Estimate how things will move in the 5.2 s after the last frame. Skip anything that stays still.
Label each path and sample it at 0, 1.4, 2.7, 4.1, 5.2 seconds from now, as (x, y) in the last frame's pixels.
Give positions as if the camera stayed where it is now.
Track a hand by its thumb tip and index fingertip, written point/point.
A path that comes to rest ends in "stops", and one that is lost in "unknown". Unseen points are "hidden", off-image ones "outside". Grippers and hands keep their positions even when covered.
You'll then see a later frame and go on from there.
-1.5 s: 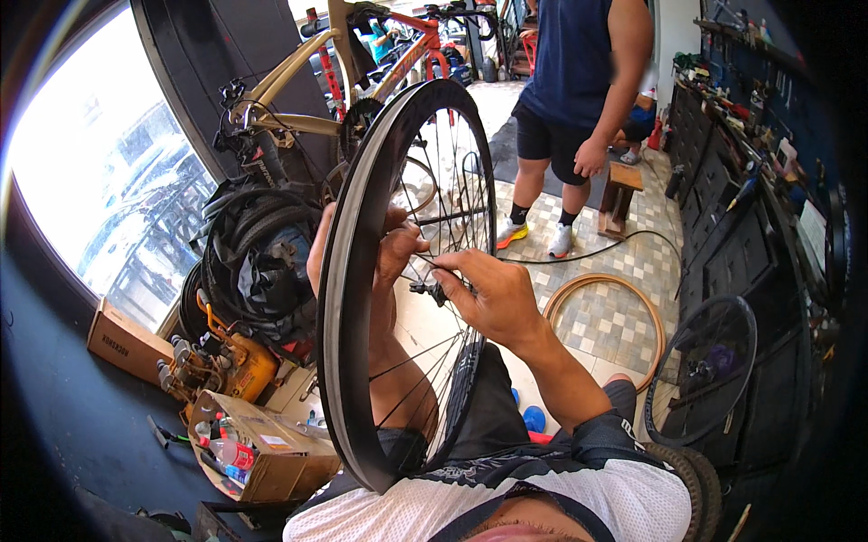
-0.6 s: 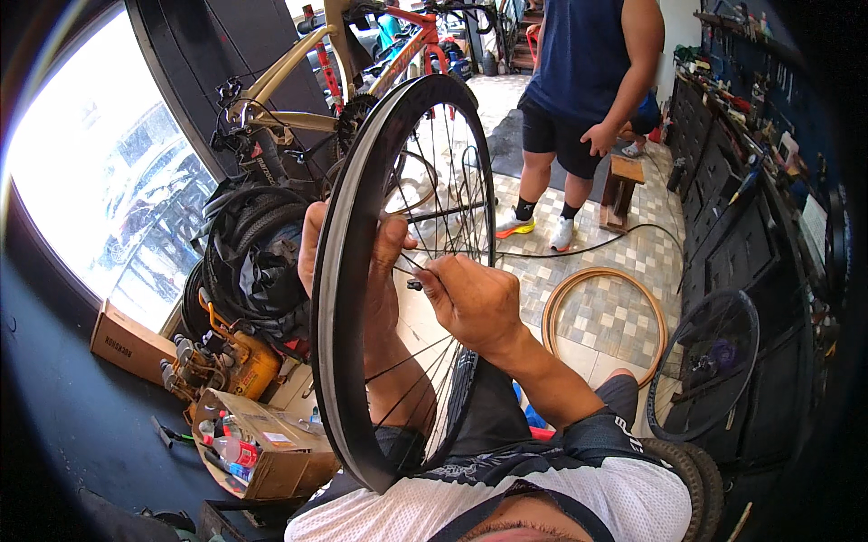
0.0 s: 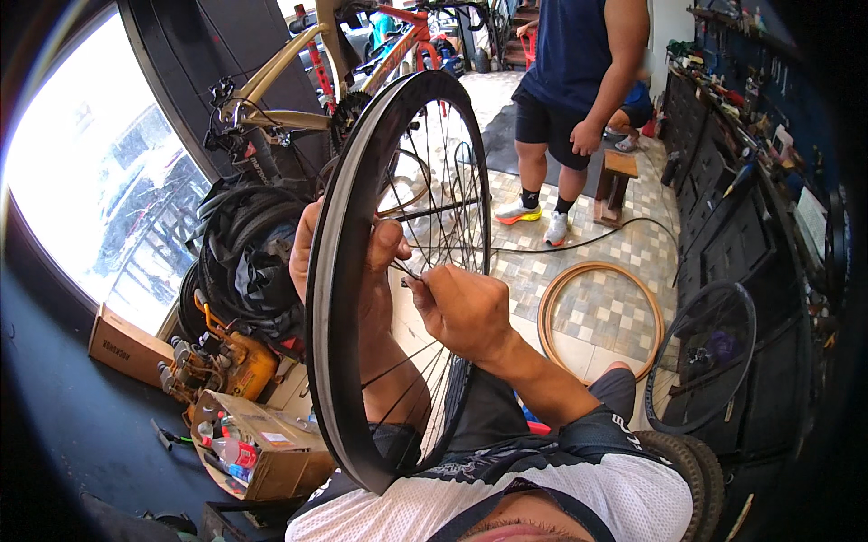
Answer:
black bicycle wheel without tire: (403, 278) (408, 278) (422, 280) (407, 283) (410, 282)
left hand: (395, 227)/(353, 211) (397, 225)/(361, 213) (406, 181)/(423, 189) (411, 189)/(415, 182) (426, 249)/(441, 273)
right hand: (415, 283)/(430, 284) (412, 282)/(433, 285) (426, 236)/(448, 246) (468, 144)/(471, 152) (547, 216)/(555, 207)

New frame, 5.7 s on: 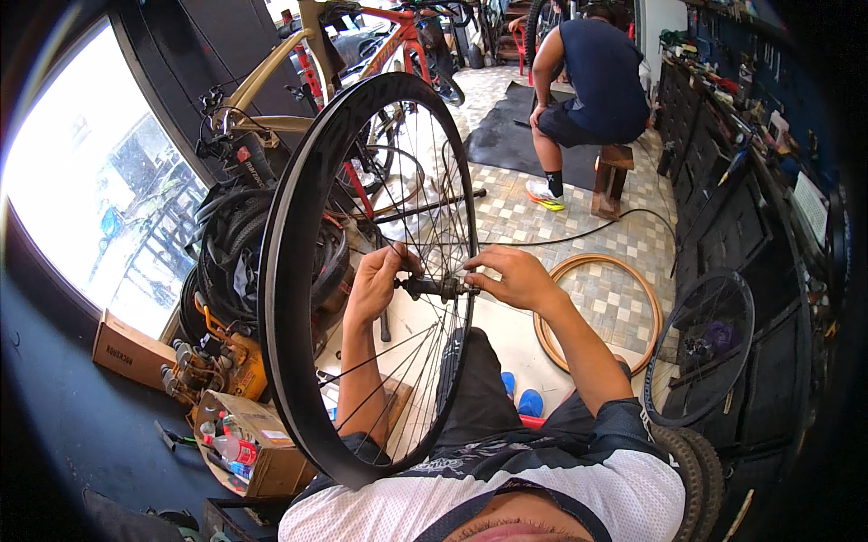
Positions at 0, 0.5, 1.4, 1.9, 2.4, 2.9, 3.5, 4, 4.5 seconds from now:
thin black spoke: hidden hidden hidden hidden hidden hidden (479, 291) (449, 287) hidden
left hand: (398, 244)/(416, 267) (393, 245)/(411, 267) (396, 248)/(412, 265) (403, 248)/(411, 254) (398, 246)/(414, 254) (403, 273)/(417, 257) (395, 278)/(406, 265) (374, 264)/(374, 254) (302, 243)/(302, 239)
right hand: (470, 278)/(471, 268) (481, 265)/(470, 246) (482, 293)/(485, 284) (459, 280)/(464, 265) (449, 280)/(453, 251) (440, 272)/(449, 254) (434, 269)/(443, 265) (440, 270)/(447, 267) (451, 270)/(458, 267)

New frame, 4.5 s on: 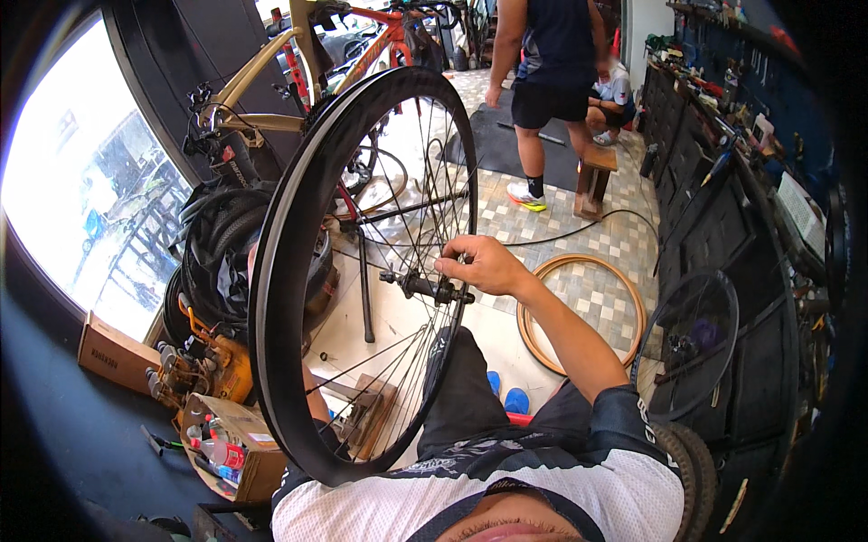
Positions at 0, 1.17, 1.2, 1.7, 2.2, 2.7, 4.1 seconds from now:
thin black spoke: hidden (469, 272) (472, 273) (502, 260) (520, 252) (554, 193) hidden
left hand: (286, 243)/(286, 239) (384, 262)/(384, 250) (384, 262)/(384, 248) (331, 277)/(317, 200) (329, 245)/(314, 204) (321, 243)/(303, 200) (314, 244)/(314, 216)
right hand: (437, 267)/(443, 265) (433, 259)/(428, 260) (434, 257)/(430, 263) (447, 246)/(441, 260) (472, 242)/(460, 253) (516, 213)/(518, 170) (416, 295)/(403, 272)

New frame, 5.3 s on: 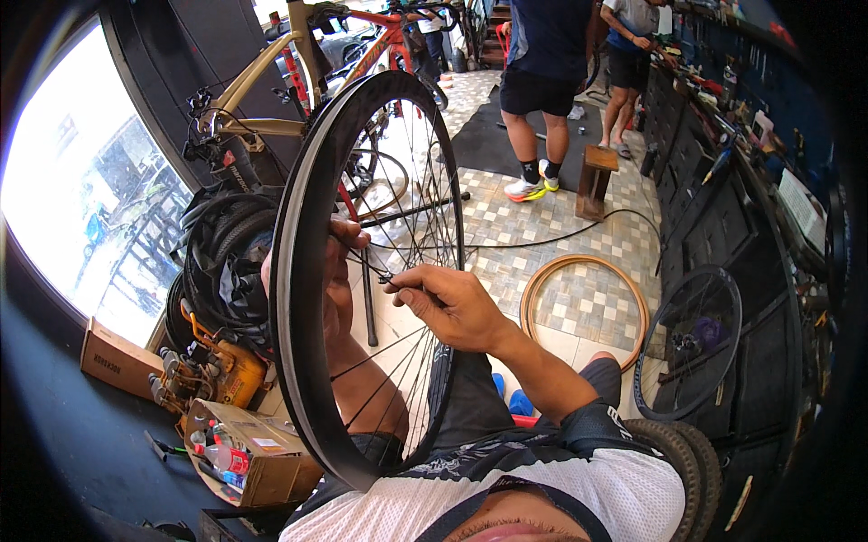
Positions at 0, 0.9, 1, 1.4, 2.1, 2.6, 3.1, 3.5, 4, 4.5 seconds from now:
left hand: (325, 248)/(311, 207) (328, 241)/(323, 210) (329, 244)/(324, 211) (340, 241)/(330, 200) (343, 249)/(330, 208) (341, 321)/(330, 288) (290, 328)/(309, 291) (363, 278)/(360, 241) (356, 254)/(363, 239) (327, 265)/(323, 208)
right hand: (396, 304)/(394, 284) (382, 298)/(382, 279) (381, 303)/(381, 276) (409, 282)/(400, 262) (393, 289)/(377, 272) (411, 247)/(407, 236) (404, 272)/(402, 255) (445, 227)/(449, 214) (410, 177)/(416, 159) (386, 208)/(379, 153)

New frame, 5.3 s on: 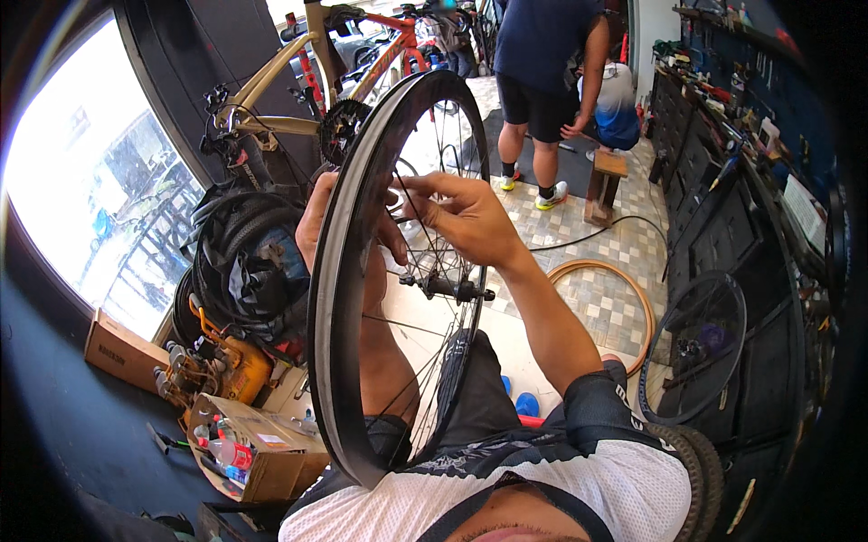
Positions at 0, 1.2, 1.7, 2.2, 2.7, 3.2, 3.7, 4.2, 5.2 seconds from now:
black bicycle wheel without tire: (407, 279) (412, 277) (405, 277) (412, 279) (400, 280) (380, 283) (370, 287) (373, 284) (385, 283)
left hand: (350, 203)/(364, 180) (357, 216)/(360, 175) (319, 246)/(348, 227) (320, 267)/(340, 249) (304, 243)/(336, 223) (286, 250)/(289, 242) (373, 265)/(371, 259) (400, 282)/(391, 279) (362, 147)/(380, 140)
right hand: (414, 204)/(395, 183) (407, 251)/(408, 215) (406, 308)/(387, 287) (386, 312)/(367, 287) (464, 285)/(461, 264) (462, 289)/(464, 266) (453, 295)/(464, 294) (452, 331)/(466, 314) (461, 326)/(470, 317)

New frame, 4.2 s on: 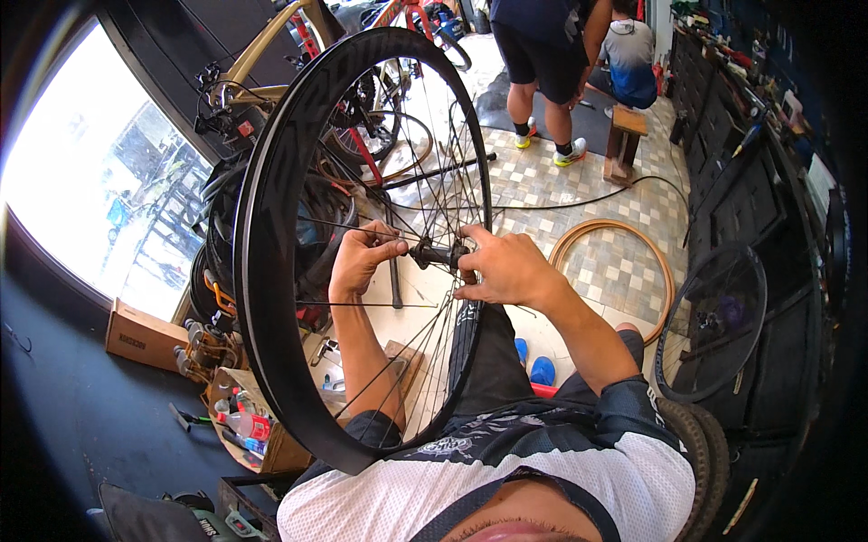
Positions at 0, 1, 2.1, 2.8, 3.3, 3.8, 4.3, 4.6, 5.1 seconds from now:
left hand: (407, 246)/(398, 243) (349, 108)/(370, 98) (335, 107)/(362, 91) (344, 99)/(370, 88) (352, 96)/(377, 85) (353, 93)/(376, 82) (354, 97)/(378, 85) (356, 98)/(379, 85) (347, 110)/(369, 86)
right hand: (461, 298)/(476, 280) (470, 293)/(480, 283) (455, 208)/(453, 190) (423, 201)/(425, 187) (426, 188)/(432, 177) (424, 183)/(428, 166) (424, 183)/(431, 168) (421, 183)/(421, 167) (426, 175)/(425, 164)

